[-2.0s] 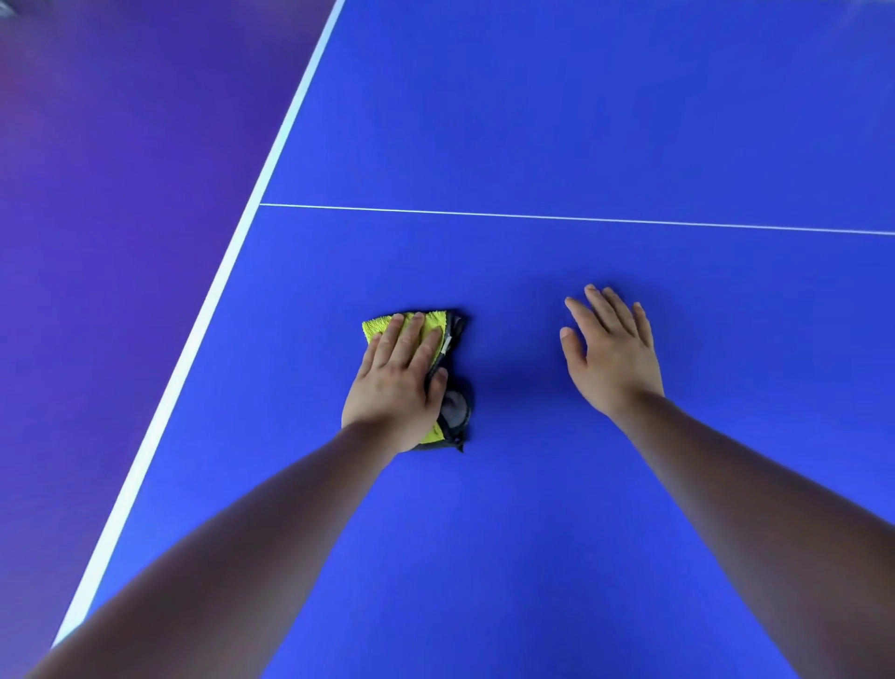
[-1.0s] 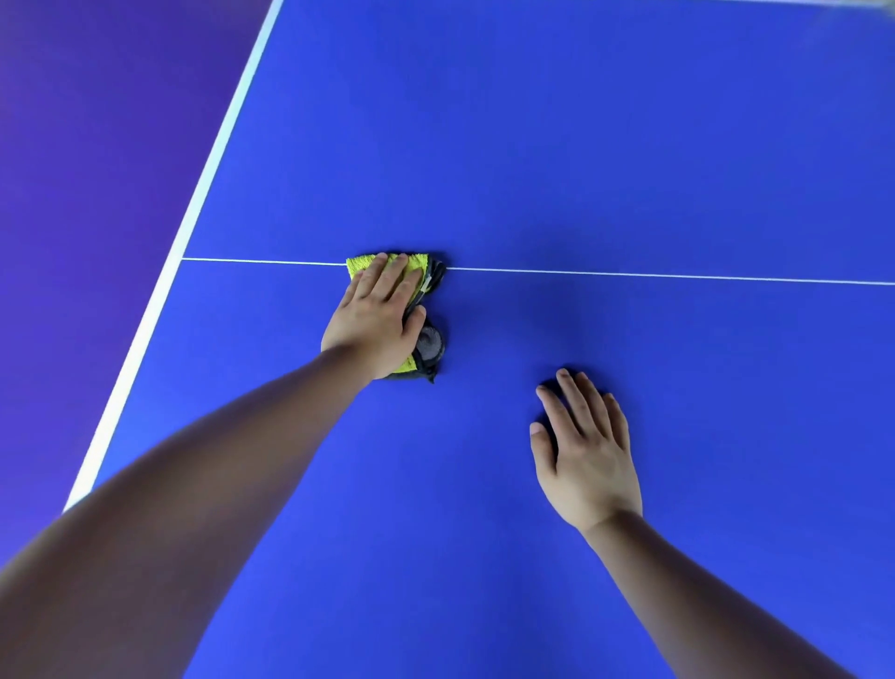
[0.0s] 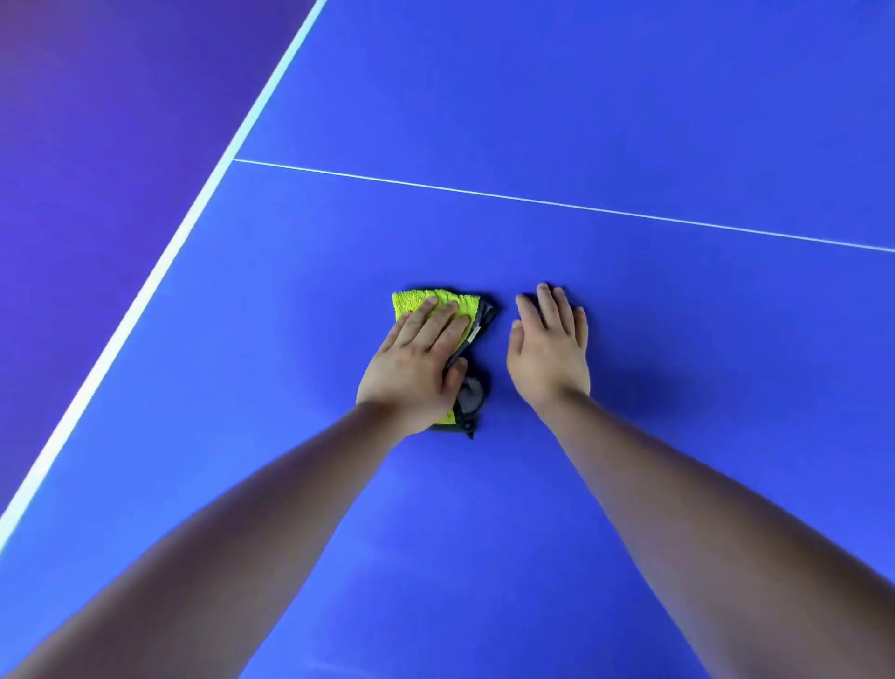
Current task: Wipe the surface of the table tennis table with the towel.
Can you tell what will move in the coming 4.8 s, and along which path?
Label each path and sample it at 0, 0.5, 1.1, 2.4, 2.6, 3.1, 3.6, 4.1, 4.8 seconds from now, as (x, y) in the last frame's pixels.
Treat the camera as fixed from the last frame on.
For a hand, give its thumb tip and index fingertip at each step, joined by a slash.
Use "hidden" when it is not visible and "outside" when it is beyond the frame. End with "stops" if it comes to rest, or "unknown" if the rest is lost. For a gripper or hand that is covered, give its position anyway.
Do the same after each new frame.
yellow and gray towel: (441, 358) (406, 574) outside (553, 351) (555, 304) (563, 243) (610, 255) (625, 429) outside
left hand: (456, 358)/(458, 319) (423, 575)/(428, 514) outside (578, 345)/(572, 305) (577, 296)/(570, 263) (583, 236)/(580, 206) (637, 252)/(634, 221) (645, 432)/(639, 389) outside
right hand: (523, 327)/(525, 307) (528, 445)/(528, 408) (572, 624)/(574, 567) (705, 339)/(699, 314) (699, 331)/(693, 309) (699, 328)/(694, 309) (701, 327)/(693, 307) (708, 333)/(698, 306) (828, 603)/(806, 553)

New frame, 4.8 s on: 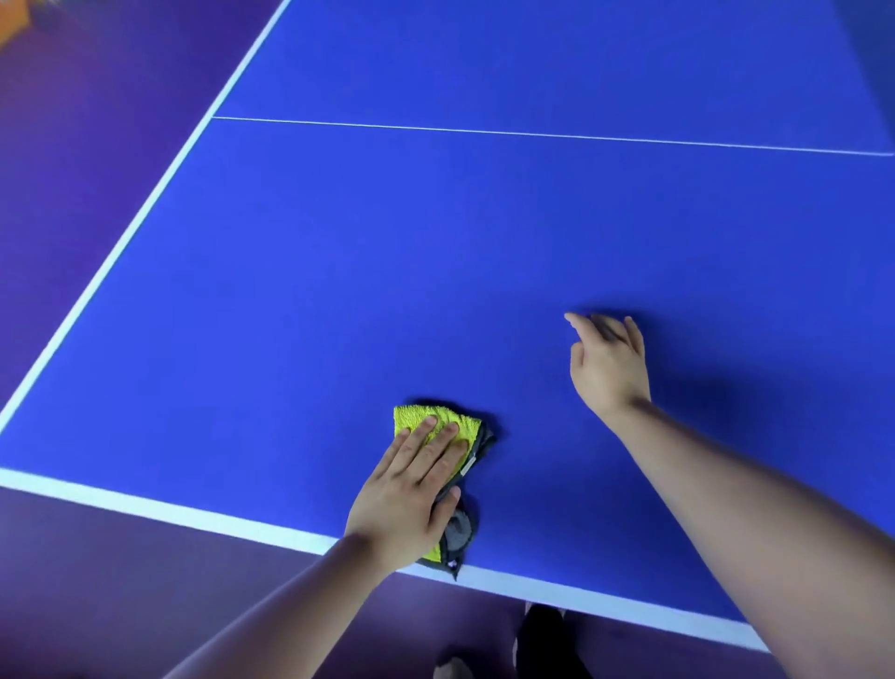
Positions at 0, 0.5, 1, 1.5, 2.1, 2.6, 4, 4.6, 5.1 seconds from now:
yellow and gray towel: (436, 484) (496, 519) (544, 363) (573, 223) (577, 161) (620, 175) (702, 580) (722, 419) (709, 247)
left hand: (452, 482)/(457, 442) (526, 521)/(528, 473) (568, 355)/(566, 319) (589, 212)/(588, 187) (590, 153)/(589, 133) (638, 170)/(634, 153) (736, 583)/(730, 530) (757, 413)/(743, 373) (733, 238)/(726, 210)
right hand: (590, 349)/(578, 319) (646, 387)/(643, 360) (668, 308)/(661, 292) (715, 195)/(711, 187) (708, 202)/(706, 193) (706, 202)/(703, 196) (822, 408)/(804, 389) (839, 340)/(823, 327) (845, 214)/(833, 207)

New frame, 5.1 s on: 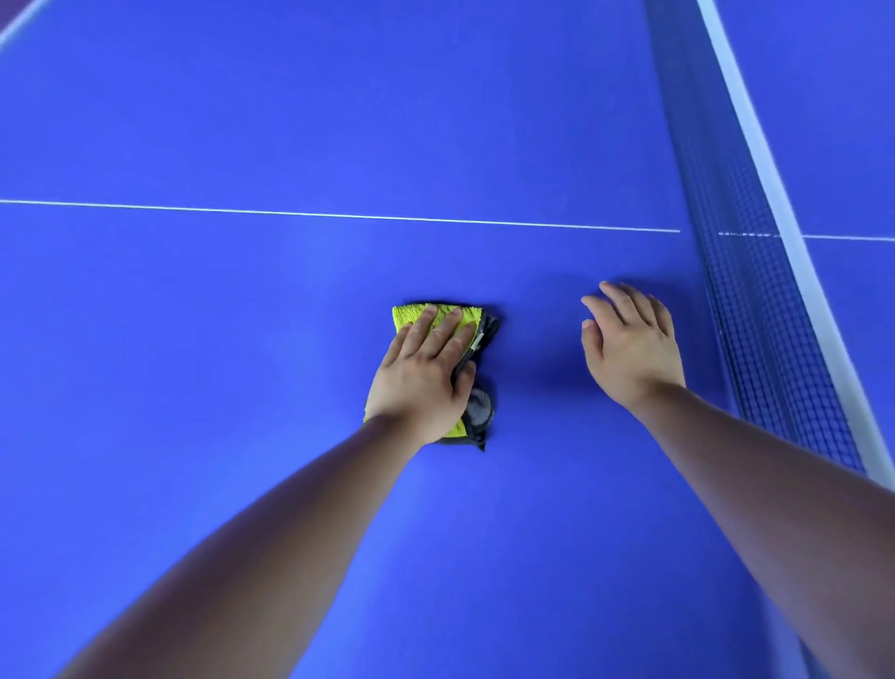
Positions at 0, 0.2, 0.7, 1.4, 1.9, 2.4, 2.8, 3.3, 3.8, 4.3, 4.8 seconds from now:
yellow and gray towel: (441, 371) (447, 299) (458, 255) (538, 320) (560, 534) outside outside outside (625, 405) (622, 262) (661, 297)
left hand: (465, 361)/(465, 319) (466, 289)/(466, 257) (481, 248)/(477, 220) (568, 315)/(558, 283) (598, 535)/(586, 475) outside outside/(444, 666) (492, 634)/(509, 585) (514, 408)/(518, 381) (542, 310)/(542, 289) (510, 367)/(512, 339)
right hand: (599, 322)/(598, 305) (596, 309)/(595, 291) (592, 304)/(594, 290) (619, 306)/(603, 295) (629, 492)/(609, 460) outside/(566, 655) outside outside/(638, 662) (626, 406)/(613, 368) (621, 259)/(612, 236) (656, 297)/(655, 270)

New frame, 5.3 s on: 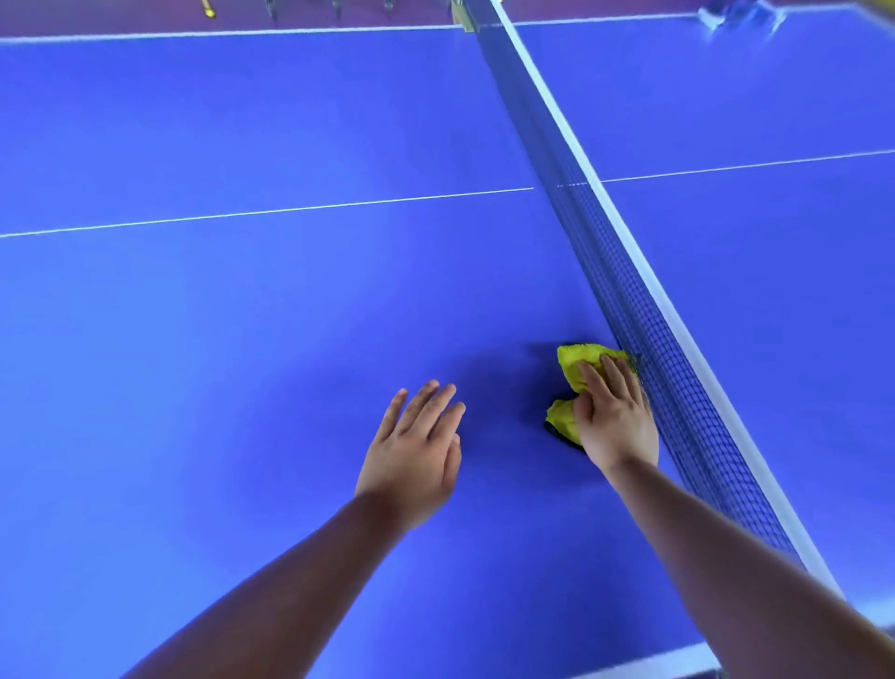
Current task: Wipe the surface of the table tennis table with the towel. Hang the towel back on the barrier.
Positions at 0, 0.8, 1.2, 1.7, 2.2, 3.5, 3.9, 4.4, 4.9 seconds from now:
yellow and gray towel: (590, 395) (666, 641) outside outside hidden hidden hidden hidden hidden
left hand: (446, 435)/(451, 409) outside outside unknown
right hand: (588, 396)/(585, 370) (663, 664)/(644, 607) outside/(459, 656) outside unknown

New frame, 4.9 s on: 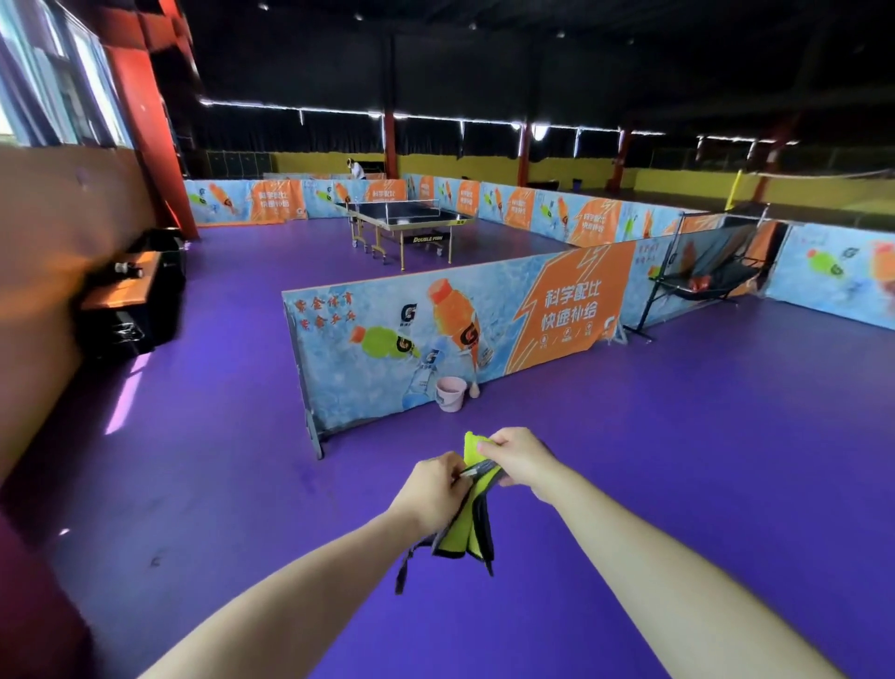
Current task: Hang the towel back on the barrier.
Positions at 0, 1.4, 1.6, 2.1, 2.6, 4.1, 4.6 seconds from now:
yellow and gray towel: (467, 504) (402, 315) (379, 305) (344, 292) (326, 251) (327, 307) (327, 307)
left hand: (462, 478)/(457, 484) (400, 260)/(401, 262) (381, 249)/(382, 252) (324, 253)/(325, 253) (292, 231)/(297, 230) (326, 298)/(325, 296) (375, 287)/(374, 284)
right hand: (478, 446)/(484, 456) (411, 281)/(413, 283) (400, 276)/(406, 274) (370, 242)/(366, 245) (348, 216)/(347, 218) (362, 287)/(363, 288) (410, 278)/(409, 277)

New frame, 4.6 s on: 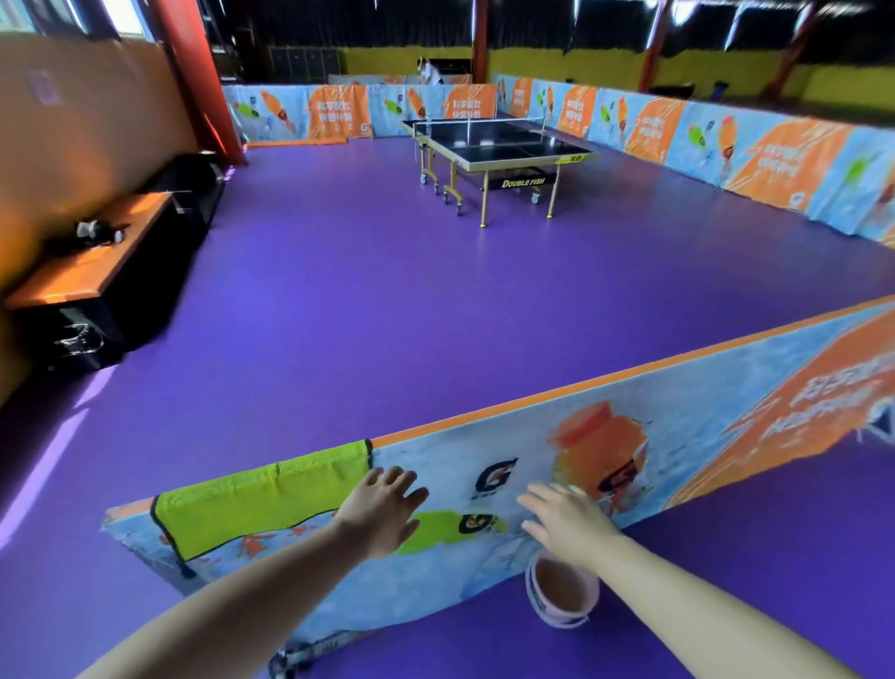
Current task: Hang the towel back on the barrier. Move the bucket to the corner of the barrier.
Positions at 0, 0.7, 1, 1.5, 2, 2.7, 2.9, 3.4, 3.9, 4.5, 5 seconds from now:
pink plastic bucket: (562, 587) (562, 587) (562, 587) (562, 587) (562, 586) (560, 598) (545, 620) outside outside outside outside
left hand: (398, 544)/(401, 511) (568, 530)/(547, 525) (578, 531)/(556, 523) (578, 565)/(553, 558) (556, 583)/(535, 581) (515, 596)/(539, 603) (491, 630)/(519, 632) outside outside outside outside
right hand: (526, 521)/(520, 496) (664, 516)/(648, 487) (635, 511)/(620, 487) (606, 556)/(596, 530) (584, 568)/(580, 550) (578, 540)/(578, 567) (556, 552)/(558, 583) (446, 593)/(453, 631) (356, 619)/(364, 649) (342, 661)/(334, 665) (336, 649)/(338, 657)

